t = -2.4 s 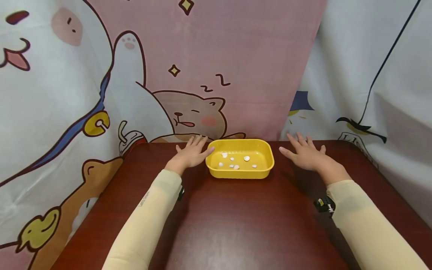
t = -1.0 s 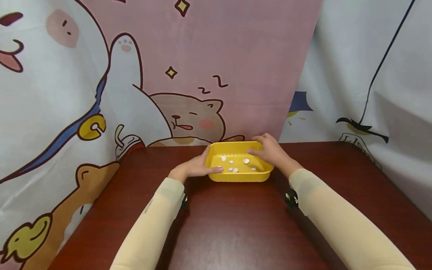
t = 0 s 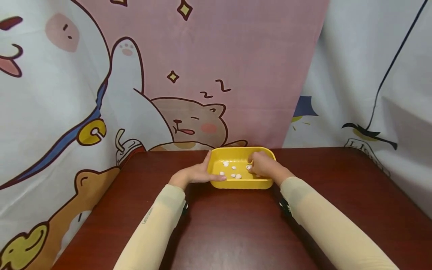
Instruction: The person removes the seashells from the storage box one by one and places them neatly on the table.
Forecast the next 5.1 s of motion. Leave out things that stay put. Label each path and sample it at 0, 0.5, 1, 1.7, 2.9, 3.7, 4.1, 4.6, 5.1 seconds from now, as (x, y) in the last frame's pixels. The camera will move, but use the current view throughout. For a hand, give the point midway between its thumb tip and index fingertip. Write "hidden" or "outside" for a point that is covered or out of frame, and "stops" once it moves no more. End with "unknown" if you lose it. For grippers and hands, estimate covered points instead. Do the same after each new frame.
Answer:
white ribbed seashell: (249, 167) (249, 167) (246, 167) (239, 169) (241, 159) (232, 174) (227, 182) (220, 198) (217, 201)
right hand: (253, 167) (253, 157) (255, 171) (243, 171) (245, 162) (237, 178) (230, 186) (223, 201) (222, 205)

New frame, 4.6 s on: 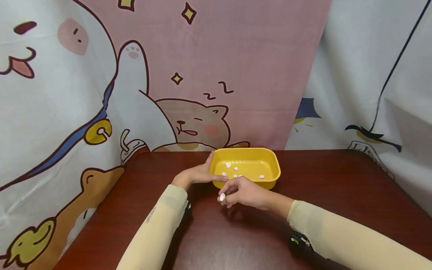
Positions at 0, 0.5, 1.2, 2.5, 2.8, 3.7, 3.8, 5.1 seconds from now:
white ribbed seashell: (222, 197) (219, 201) (206, 205) stops
white ribbed seashell: (240, 177) (240, 177) (240, 177) (240, 177) (240, 177) (239, 176) (239, 176) (233, 155)
right hand: (224, 200) (224, 205) (210, 209) (239, 165) (245, 176) (245, 177) (246, 177) (238, 157)

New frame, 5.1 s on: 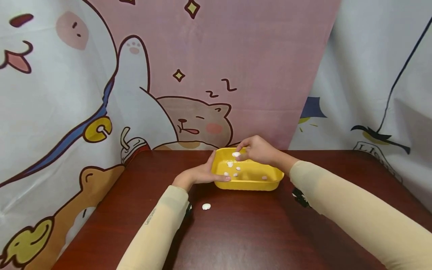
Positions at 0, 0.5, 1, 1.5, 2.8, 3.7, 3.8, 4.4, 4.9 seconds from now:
white ribbed seashell: (236, 154) (227, 158) (217, 187) (218, 199) (223, 206) stops
right hand: (241, 157) (232, 161) (221, 190) (223, 203) (227, 211) (248, 162) (252, 168) (252, 179) (247, 180)

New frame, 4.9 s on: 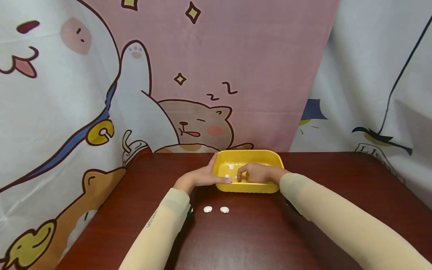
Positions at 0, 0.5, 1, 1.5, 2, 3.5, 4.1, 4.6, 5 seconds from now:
small white seashell: hidden hidden hidden hidden (240, 168) (241, 215) stops
right hand: (248, 182) (246, 172) (248, 181) (247, 183) (245, 171) (245, 219) stops

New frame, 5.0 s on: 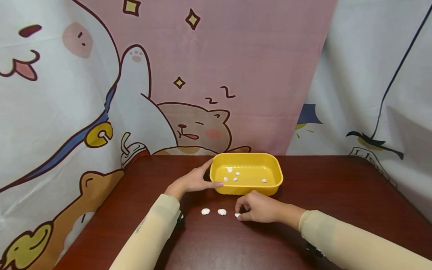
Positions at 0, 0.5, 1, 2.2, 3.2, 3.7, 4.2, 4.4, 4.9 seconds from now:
small white seashell: (264, 180) (264, 180) (264, 180) (264, 180) (264, 181) (255, 185) (251, 184) (249, 184) (250, 179)
right hand: (242, 218) (240, 216) (239, 216) (269, 181) (271, 181) (266, 182) (258, 186) (254, 185) (256, 181)

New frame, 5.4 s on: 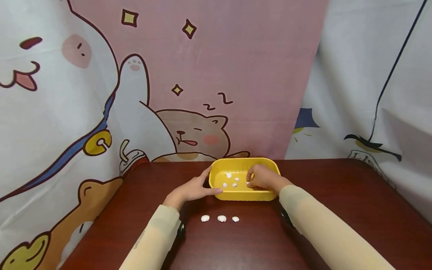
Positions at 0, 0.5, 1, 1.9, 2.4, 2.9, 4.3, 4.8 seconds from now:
small white seashell: (248, 183) (248, 184) (247, 181) (243, 179) (245, 167) (242, 179) (247, 206) (248, 218)
right hand: (253, 185) (253, 186) (251, 183) (249, 179) (251, 167) (245, 177) (248, 210) (250, 222)

